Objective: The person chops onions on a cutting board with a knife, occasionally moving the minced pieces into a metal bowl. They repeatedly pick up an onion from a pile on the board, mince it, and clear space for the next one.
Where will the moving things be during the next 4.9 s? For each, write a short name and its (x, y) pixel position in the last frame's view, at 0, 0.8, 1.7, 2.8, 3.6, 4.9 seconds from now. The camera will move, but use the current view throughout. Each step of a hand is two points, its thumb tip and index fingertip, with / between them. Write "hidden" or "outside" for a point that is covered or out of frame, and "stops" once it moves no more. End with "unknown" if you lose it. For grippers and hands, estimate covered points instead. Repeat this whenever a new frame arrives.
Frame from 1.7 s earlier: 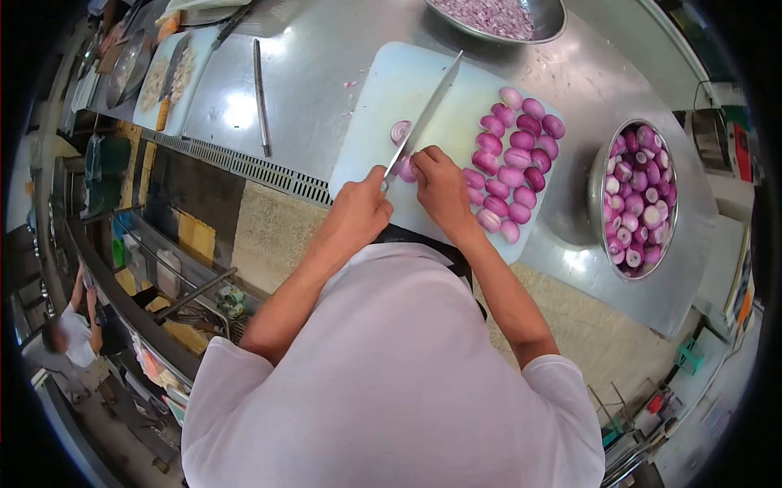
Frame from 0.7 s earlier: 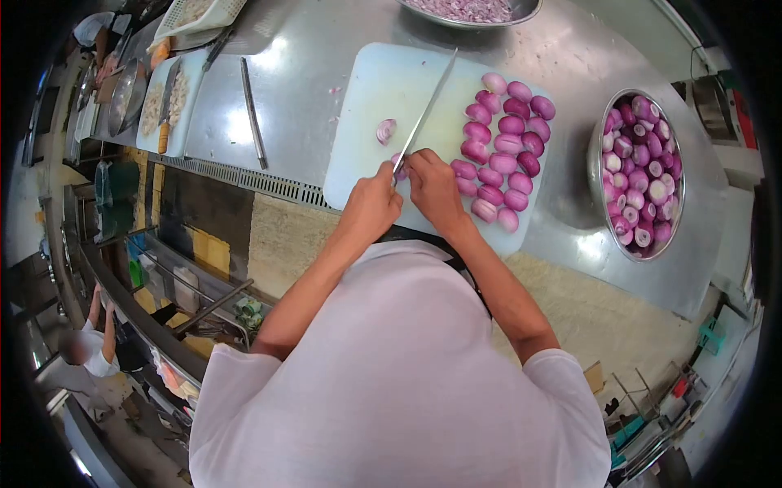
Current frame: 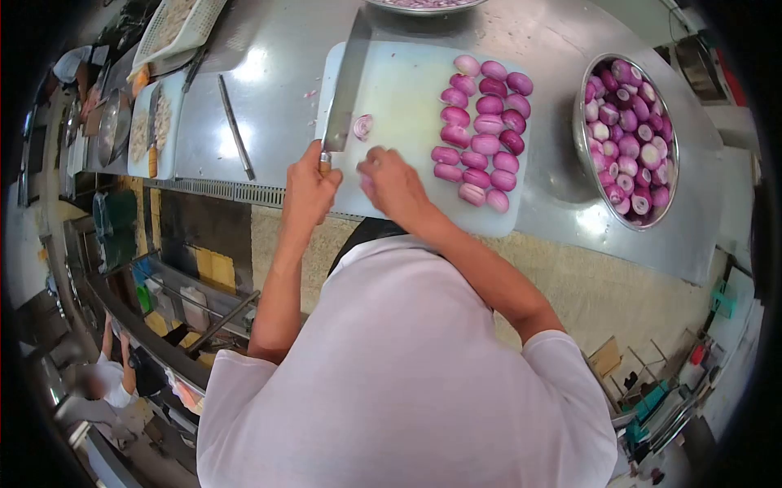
cleaver with wooden handle: (346, 88) (338, 106) (378, 111) (393, 106) (337, 103) (345, 101)
red onion half: (368, 182) hidden (443, 188) stops
pale red onion half: (363, 127) (372, 137) (368, 167) (378, 166) hidden (440, 63)
left hand: (338, 167)/(333, 148) (330, 175)/(326, 165) (355, 192)/(347, 177) (369, 183)/(361, 169) (330, 181)/(327, 166) (329, 173)/(328, 156)
right hand: (373, 175)/(371, 169) (384, 146)/(378, 127) (382, 160)/(376, 157) (386, 161)/(382, 159) (441, 59)/(436, 52) (585, 100)/(595, 80)

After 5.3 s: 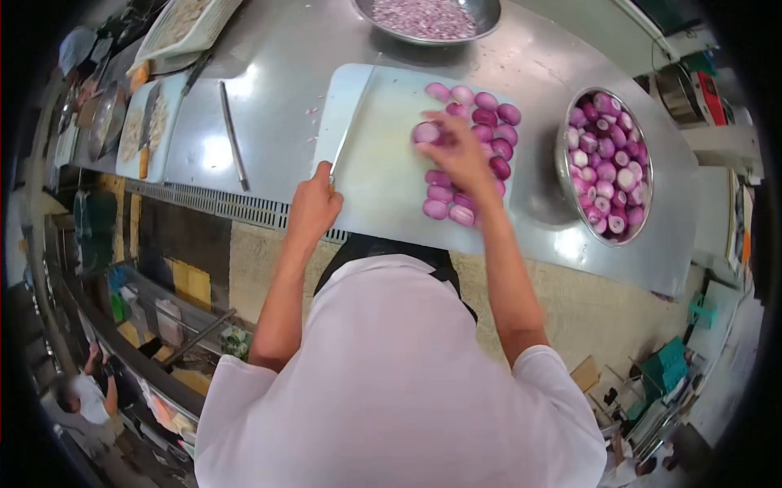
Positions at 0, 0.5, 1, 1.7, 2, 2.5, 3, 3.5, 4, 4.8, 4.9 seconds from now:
cleaver with wooden handle: (352, 124) (379, 151) (389, 122) (367, 118) (366, 118) (371, 119) (367, 119) (365, 117) (366, 117) stops
dark purple onion half: (426, 133) (391, 151) (391, 158) (383, 164) (380, 167) (375, 171) (375, 172) (377, 163) (377, 165) (381, 158) (390, 147)
left hand: (331, 191)/(327, 172) (345, 227)/(337, 214) (365, 196)/(363, 170) (350, 188)/(342, 165) (348, 187)/(343, 163) (347, 191)/(343, 169) (354, 191)/(345, 177) (351, 194)/(345, 183) (352, 191)/(343, 179) (358, 189)/(350, 176) (362, 187)/(350, 175)
right hand: (419, 146)/(428, 114) (399, 149)/(397, 140) (396, 161)/(393, 149) (387, 183)/(379, 168) (382, 185)/(375, 169) (379, 176)/(372, 163) (378, 174)/(374, 161) (379, 168)/(377, 154) (380, 168)/(377, 153) (384, 164)/(375, 123) (392, 152)/(389, 119)

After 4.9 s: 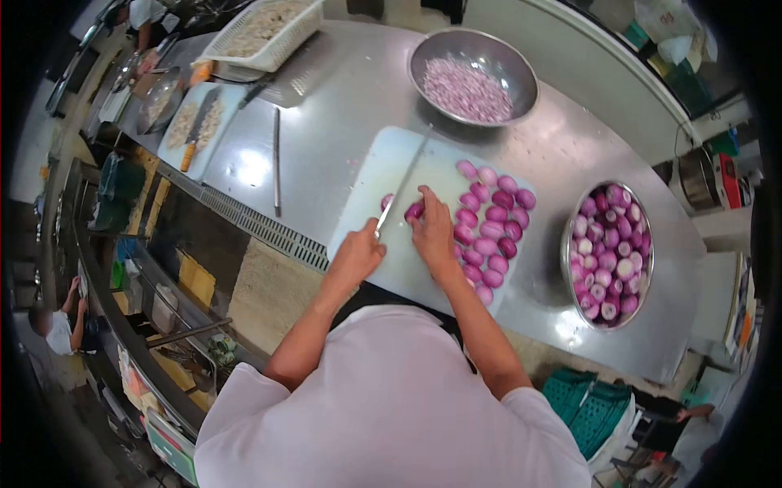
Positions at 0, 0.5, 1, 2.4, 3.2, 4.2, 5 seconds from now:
cleaver with wooden handle: (404, 179) (404, 178) (417, 168) (431, 172) (378, 149) (376, 135) (371, 132)
dark purple onion half: (414, 212) (403, 219) (401, 220) (411, 216) (448, 175) stops
left hand: (383, 243)/(374, 229) (380, 242)/(374, 233) (392, 235)/(387, 220) (406, 235)/(403, 216) (359, 208)/(359, 192) (365, 185)/(364, 173) (353, 168)/(351, 175)
right hand: (415, 216)/(418, 187) (413, 217)/(407, 209) (415, 214)/(410, 211) (420, 215)/(416, 213) (452, 182)/(446, 172) (379, 213)/(378, 205) (377, 210)/(377, 203)

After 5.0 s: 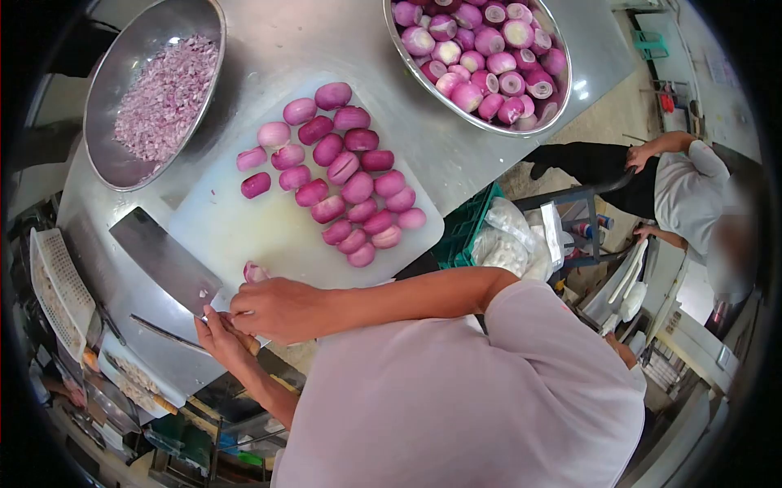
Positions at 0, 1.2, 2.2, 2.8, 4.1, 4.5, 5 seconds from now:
cleaver with wooden handle: (169, 264) (172, 254) (172, 264) (175, 266) (186, 273) (207, 275) (208, 264)
purple onion half: (255, 273) (255, 273) (255, 273) (267, 253) (275, 267) (276, 268) (273, 274)
left hand: (203, 303)/(210, 302) (225, 287)/(223, 282) (223, 286)/(222, 280) (224, 291)/(224, 284) (243, 295)/(239, 289) (273, 296)/(265, 293) (281, 294)/(261, 297)
right hand: (256, 325)/(248, 324) (356, 205)/(340, 198) (269, 281)/(252, 269) (279, 259)/(253, 250) (287, 268)/(263, 265) (284, 260)/(265, 264) (278, 270)/(263, 271)

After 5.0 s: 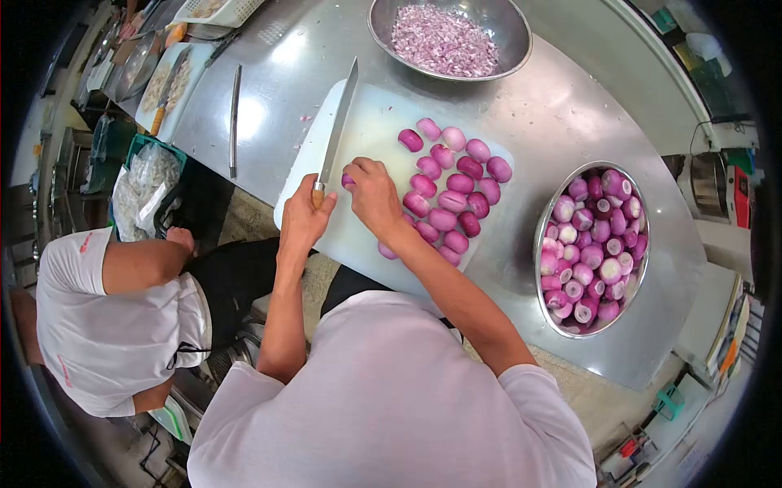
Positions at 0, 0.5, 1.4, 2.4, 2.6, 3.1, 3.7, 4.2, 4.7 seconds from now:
cleaver with wooden handle: (338, 122) (327, 122) (349, 116) (357, 118) (341, 120) (315, 122) (318, 123) (309, 123) (317, 140)
purple onion half: (349, 181) (335, 170) (333, 170) (340, 169) (336, 167) (373, 161) (399, 164) (400, 164) (381, 166)
steel bowl of minced onion: (450, 33) (450, 33) (450, 33) (450, 33) (450, 33) (450, 33) (436, 21) (365, 6) (365, 6)
left hand: (335, 193)/(321, 178) (308, 188)/(304, 164) (324, 184)/(320, 166) (330, 186)/(326, 170) (313, 194)/(309, 177) (298, 188)/(298, 172) (295, 187)/(294, 169) (296, 177)/(290, 183) (294, 194)/(287, 203)
right hand: (353, 183)/(349, 171) (347, 167)/(341, 161) (347, 167)/(339, 163) (353, 170)/(346, 165) (354, 171)/(347, 163) (373, 176)/(366, 168) (467, 61)/(498, 63) (412, 147)/(414, 140) (390, 172)/(389, 163)

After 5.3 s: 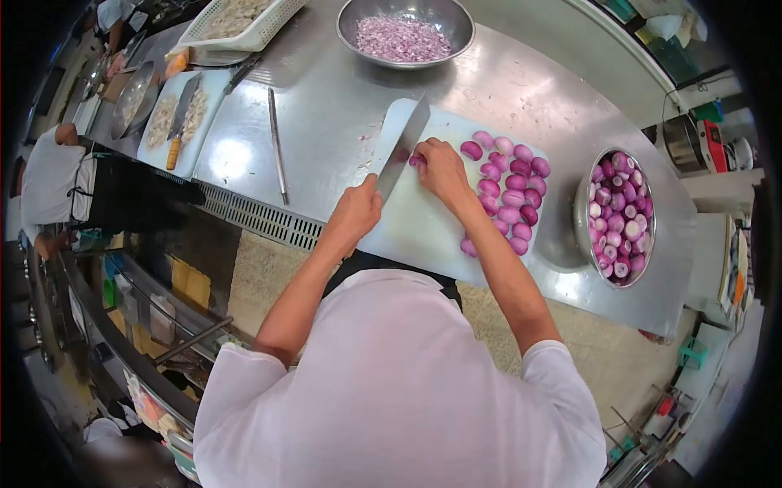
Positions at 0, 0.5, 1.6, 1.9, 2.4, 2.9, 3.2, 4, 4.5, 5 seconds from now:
cleaver with wooden handle: (401, 152) (406, 157) (420, 156) (424, 159) (427, 163) (426, 166) (412, 158) (426, 159) (417, 154) (425, 158)
left hand: (376, 186)/(369, 188) (380, 191)/(373, 192) (384, 206)/(381, 198) (382, 208)/(379, 203) (380, 211)/(378, 206) (380, 211)/(378, 205) (369, 206)/(368, 197) (386, 205)/(385, 196) (381, 199)/(378, 191) (393, 199)/(388, 195)
right hand: (423, 159)/(418, 154) (430, 163)/(421, 153) (432, 165)/(430, 161) stops

